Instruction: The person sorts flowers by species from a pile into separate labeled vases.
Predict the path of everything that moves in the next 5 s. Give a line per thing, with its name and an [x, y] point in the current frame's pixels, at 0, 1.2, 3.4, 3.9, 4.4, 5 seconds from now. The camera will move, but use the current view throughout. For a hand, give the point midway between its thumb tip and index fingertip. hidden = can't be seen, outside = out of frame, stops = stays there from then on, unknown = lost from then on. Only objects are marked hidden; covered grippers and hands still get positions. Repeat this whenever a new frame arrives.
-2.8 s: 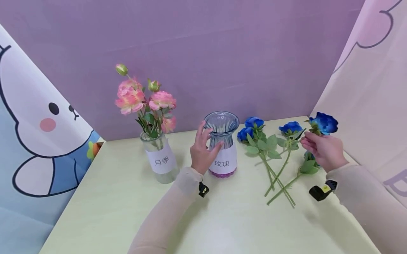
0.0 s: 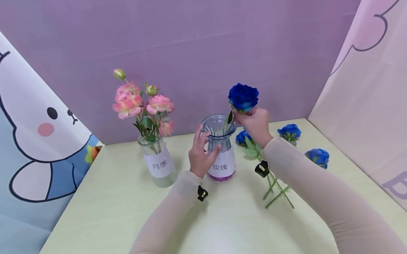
dark blue rose: [244, 98] [233, 113] [239, 122] stops
blue rose: [317, 158] [317, 158] [317, 158] [318, 154] [318, 151] [337, 136]
right hand: [234, 113] [230, 127] unknown

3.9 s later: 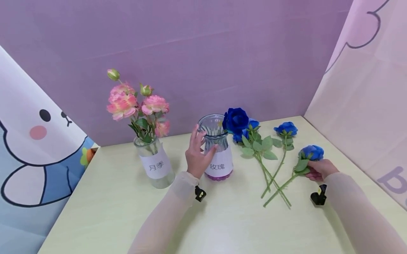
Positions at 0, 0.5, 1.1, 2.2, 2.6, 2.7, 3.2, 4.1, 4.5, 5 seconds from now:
blue rose: [313, 152] [314, 148] [333, 133] [334, 126] [348, 130] [349, 131] [343, 127] [337, 89] [322, 64] [291, 65]

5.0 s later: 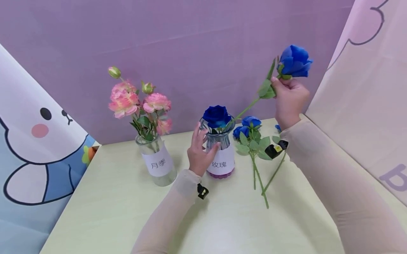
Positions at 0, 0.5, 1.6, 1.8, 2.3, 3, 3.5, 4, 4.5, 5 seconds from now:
blue rose: [294, 62] [267, 71] [243, 95] [241, 97] [235, 104] stops
long-stemmed blue rose: [279, 129] [279, 129] [279, 129] [279, 129] [279, 129] [279, 129] [279, 129] [288, 128] [288, 133] [288, 133]
right hand: [272, 79] [249, 87] [232, 107] [232, 112] [231, 119] [266, 131] [289, 146] [280, 157] [287, 151] [287, 143]

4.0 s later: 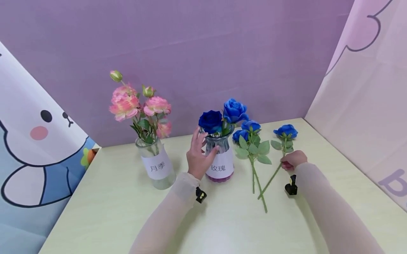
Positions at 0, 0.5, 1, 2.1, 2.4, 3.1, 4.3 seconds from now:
long-stemmed blue rose: [286, 133] [286, 137] [286, 137] [283, 143] [283, 144] [305, 142] [342, 128]
right hand: [280, 161] [286, 155] [286, 147] [282, 158] [280, 157] [294, 154] [330, 134]

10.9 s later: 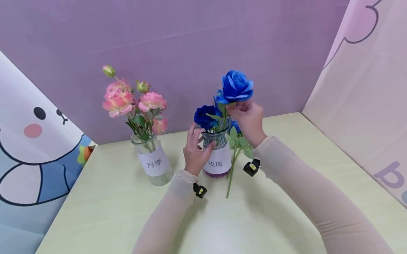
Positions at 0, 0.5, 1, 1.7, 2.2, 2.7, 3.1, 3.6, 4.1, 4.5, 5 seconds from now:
long-stemmed blue rose: [236, 87] [251, 95] stops
leafy blue rose: [249, 124] [249, 124] [249, 124] [249, 124] [245, 126] [244, 138] [245, 138] [245, 138] [254, 136] [271, 132] [302, 144]
blue rose: [236, 127] [236, 127] [236, 127] [236, 127] [234, 130] [231, 141] stops
right hand: [227, 106] [237, 107] [245, 121] [237, 158] [238, 171] [256, 182] [248, 146] [246, 150] [251, 149] [262, 144] [285, 149]

